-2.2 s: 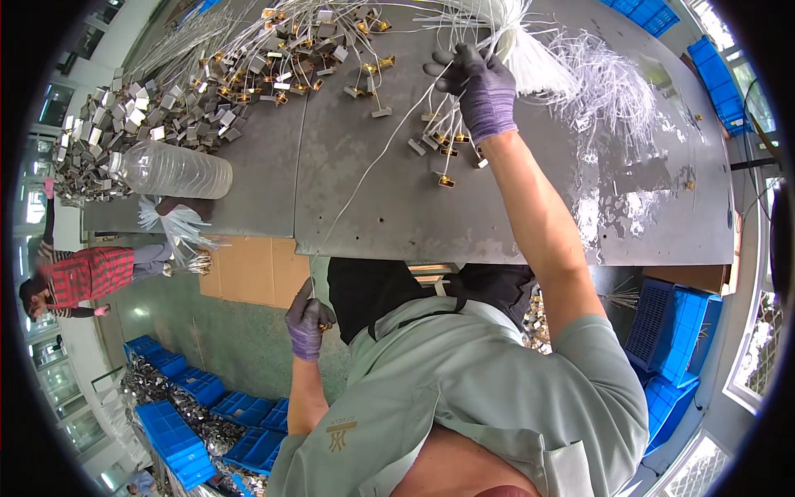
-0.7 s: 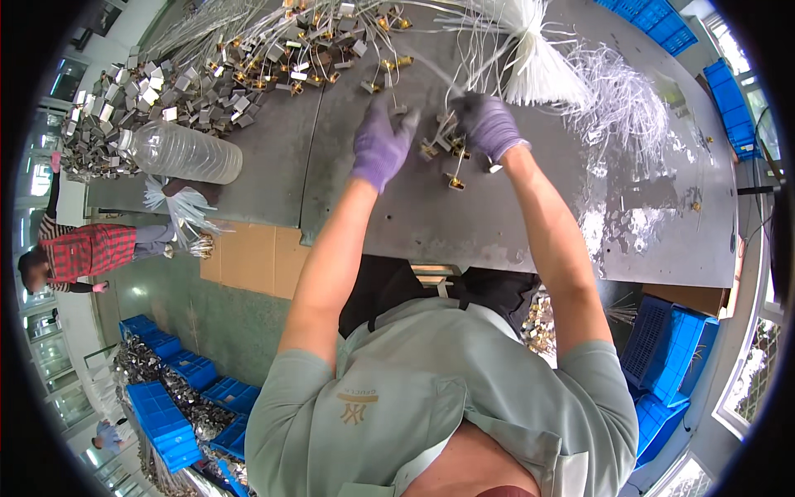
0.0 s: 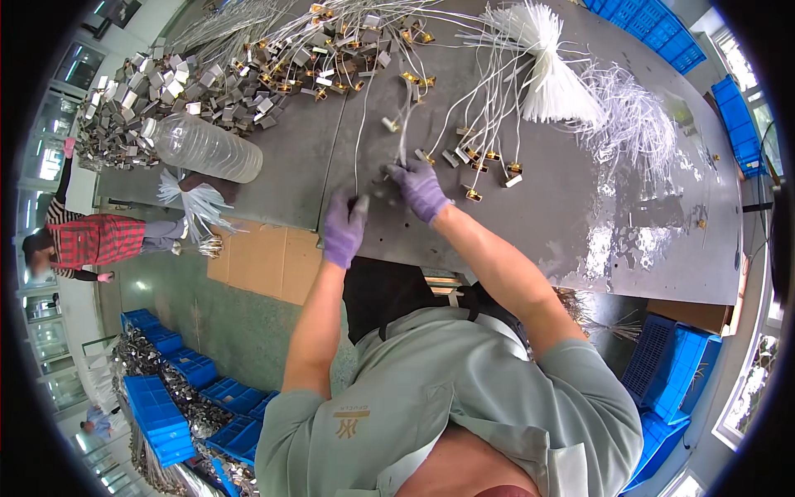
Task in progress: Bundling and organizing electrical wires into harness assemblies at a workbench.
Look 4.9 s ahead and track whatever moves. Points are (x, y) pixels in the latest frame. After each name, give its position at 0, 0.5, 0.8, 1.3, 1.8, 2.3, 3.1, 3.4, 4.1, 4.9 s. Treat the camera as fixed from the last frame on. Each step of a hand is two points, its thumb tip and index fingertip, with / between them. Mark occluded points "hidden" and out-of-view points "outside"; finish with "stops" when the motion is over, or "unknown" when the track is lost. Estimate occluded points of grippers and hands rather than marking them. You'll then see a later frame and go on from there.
white wire with metal and brass end piece: (361, 124) (369, 203) (376, 204) (393, 200) (413, 143) hidden hidden hidden hidden hidden
white wire with metal and brass end piece: hidden hidden hidden hidden hidden (398, 63) (387, 196) (426, 186) (427, 181) (447, 178)
left hand: (361, 207)/(356, 196) (326, 321)/(329, 335) (321, 312)/(323, 327) (328, 305)/(329, 321) (360, 212)/(357, 211) (411, 118)/(405, 108) (311, 298)/(326, 279) (343, 286)/(338, 262) (331, 274)/(335, 252) (358, 277)/(381, 268)
right hand: (388, 164)/(383, 172) (411, 111)/(403, 112) (429, 109)/(419, 112) (451, 108)/(442, 111) (396, 171)/(403, 179) (556, 121)/(551, 124) (538, 150)/(527, 147) (544, 116)/(536, 113) (554, 105)/(544, 103) (474, 139)/(474, 152)

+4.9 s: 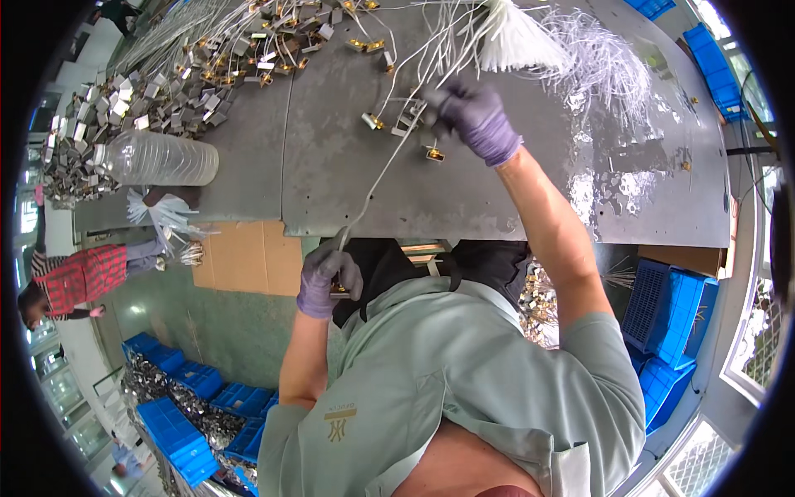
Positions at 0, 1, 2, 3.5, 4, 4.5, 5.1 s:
white wire with metal and brass end piece: (404, 139) (454, 64) hidden hidden hidden hidden hidden
white wire with metal and brass end piece: hidden (345, 54) (328, 101) (378, 120) (417, 129) hidden hidden
left hand: (326, 258)/(349, 245) (370, 110)/(369, 121) (328, 178)/(323, 175) (337, 213)/(334, 230) (330, 165)/(347, 180) (374, 191)/(378, 183) (287, 243)/(285, 240)
right hand: (427, 94)/(429, 108) (448, 106)/(450, 95) (403, 168)/(398, 163) (354, 195)/(359, 196) (368, 195)/(367, 190) (440, 87)/(443, 76) (543, 75)/(557, 86)

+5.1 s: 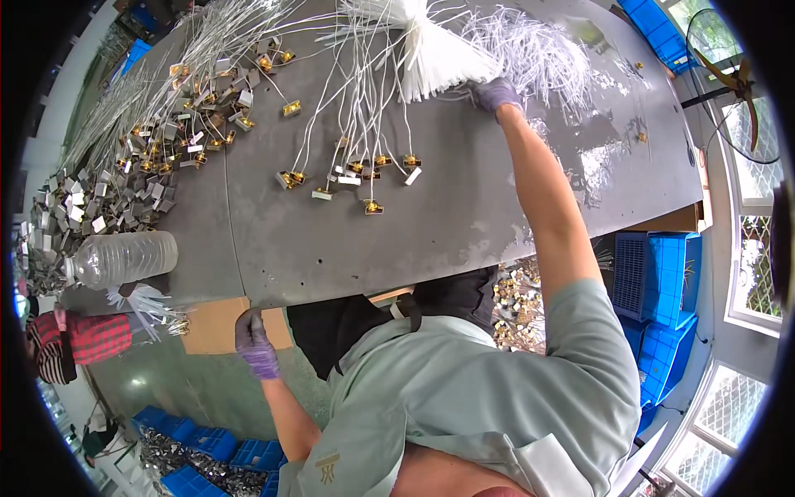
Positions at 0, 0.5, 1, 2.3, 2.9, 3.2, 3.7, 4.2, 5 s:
white wire with metal and brass end piece: (270, 77) (270, 77) (244, 95) (430, 219) (424, 212) (423, 211) (391, 204) (385, 248) (365, 220)
left hand: (256, 316)/(254, 312) (256, 182)/(248, 179) (269, 128)/(263, 124) (325, 316)/(336, 311) (304, 313)/(315, 306) (299, 312)/(311, 307) (313, 302)/(327, 302) (327, 293)/(342, 301) (337, 279)/(344, 279)
right hand: (472, 86)/(488, 92) (524, 134)/(520, 138) (543, 156)/(538, 152) (520, 118)/(509, 110) (554, 94)/(542, 94) (554, 94)/(543, 95) (481, 126)/(467, 124) (436, 153)/(430, 158) (370, 199)/(362, 204)

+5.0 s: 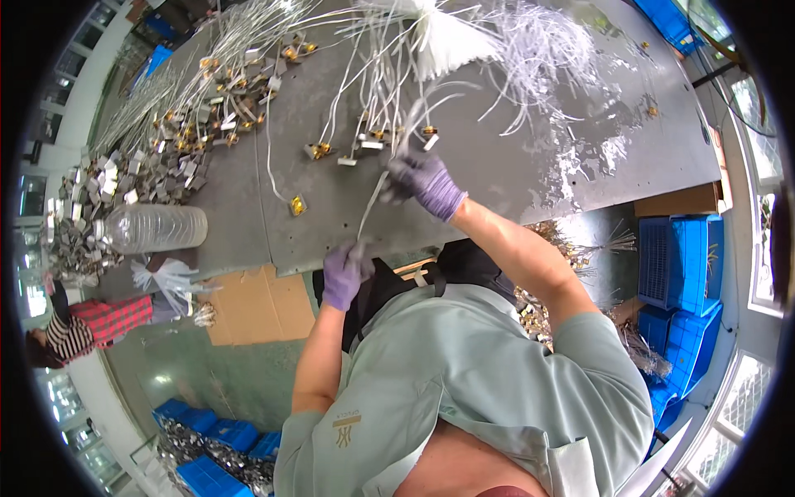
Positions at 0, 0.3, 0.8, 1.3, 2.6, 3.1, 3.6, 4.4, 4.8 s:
white wire with metal and brass end piece: (386, 171) (362, 148) (364, 147) (320, 159) hidden hidden hidden hidden hidden
white wire with metal and brass end piece: (267, 130) (267, 130) (267, 130) (267, 130) (304, 202) (312, 204) (311, 196) (314, 141) hidden
left hand: (361, 242)/(369, 244) (338, 226)/(353, 229) (350, 222)/(366, 230) (224, 121)/(216, 109) (299, 310)/(315, 302) (292, 330)/(303, 323) (297, 278)/(324, 280) (301, 192)/(295, 184) (249, 118)/(230, 117)
right hand: (392, 161)/(385, 169) (390, 136)/(385, 149) (368, 123)/(361, 129) (337, 189)/(340, 195) (304, 150)/(301, 151) (326, 103)/(319, 110) (309, 191)/(317, 194) (303, 189)/(315, 200) (375, 105)/(375, 115)

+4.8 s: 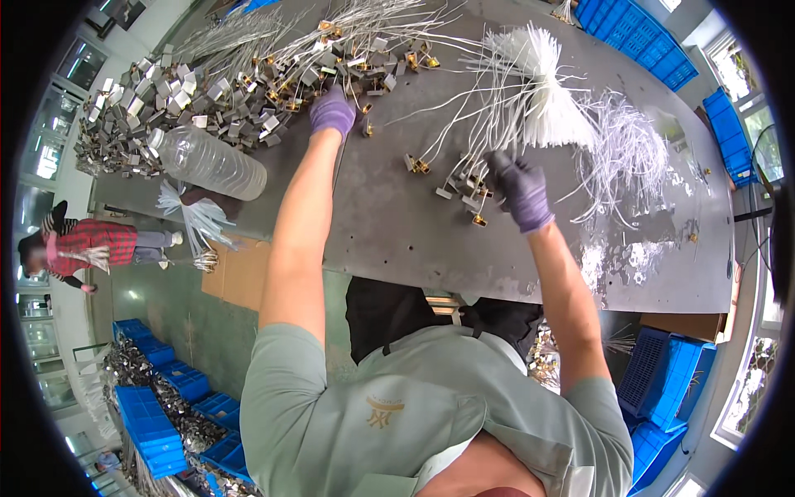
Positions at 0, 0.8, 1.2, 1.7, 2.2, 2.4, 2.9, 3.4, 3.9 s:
white wire with metal and brass end piece: (348, 60) (357, 217) (392, 214) (398, 204) (413, 172) (413, 156) hidden hidden hidden
white wire with metal and brass end piece: hidden hidden hidden hidden hidden hidden (352, 74) (329, 142) (393, 217)
left hand: (356, 100)/(336, 89) (327, 344)/(339, 346) (332, 344)/(339, 327) (336, 337)/(347, 321) (382, 243)/(382, 237) (382, 210)/(381, 206) (378, 120)/(361, 102) (317, 221)/(312, 212) (328, 309)/(335, 319)
right hand: (495, 155)/(487, 162) (406, 136)/(402, 133) (451, 112)/(445, 110) (433, 147)/(428, 149) (394, 203)/(402, 219) (397, 207)/(403, 222) (569, 156)/(569, 176) (581, 177)/(572, 183) (555, 190)/(551, 185)

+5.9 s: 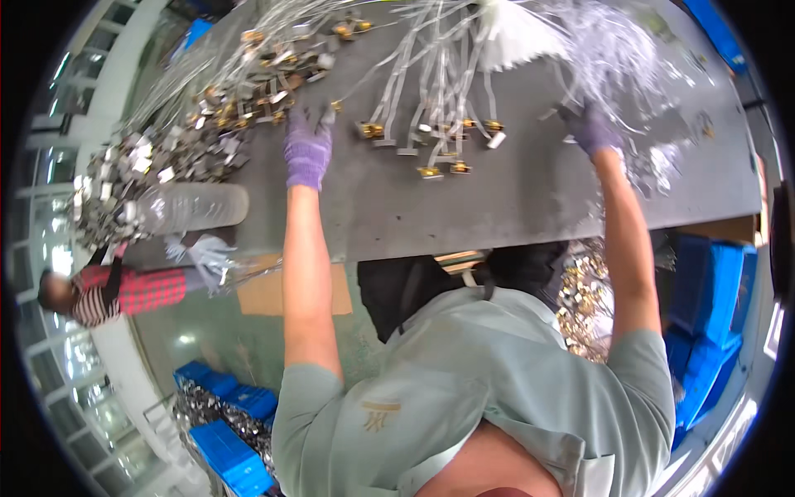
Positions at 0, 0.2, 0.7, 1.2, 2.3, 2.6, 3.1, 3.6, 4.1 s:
white wire with metal and brass end piece: hidden hidden (266, 92) (262, 147) (417, 171) (422, 168) (424, 174) (403, 153) (411, 115)
left hand: (336, 115)/(309, 103) (298, 105)/(269, 101) (296, 135)/(281, 121) (285, 201)/(274, 199) (362, 307)/(350, 283) (368, 300)/(355, 274) (376, 298)/(364, 273) (360, 226)/(373, 227) (314, 145)/(333, 147)
right hand: (553, 106)/(563, 104) (591, 141)/(599, 140) (585, 147)/(582, 143) (576, 134)/(570, 134) (497, 65)/(483, 64) (514, 51)/(497, 53) (503, 63)/(491, 64) (389, 170)/(389, 179) (381, 142)/(385, 155)

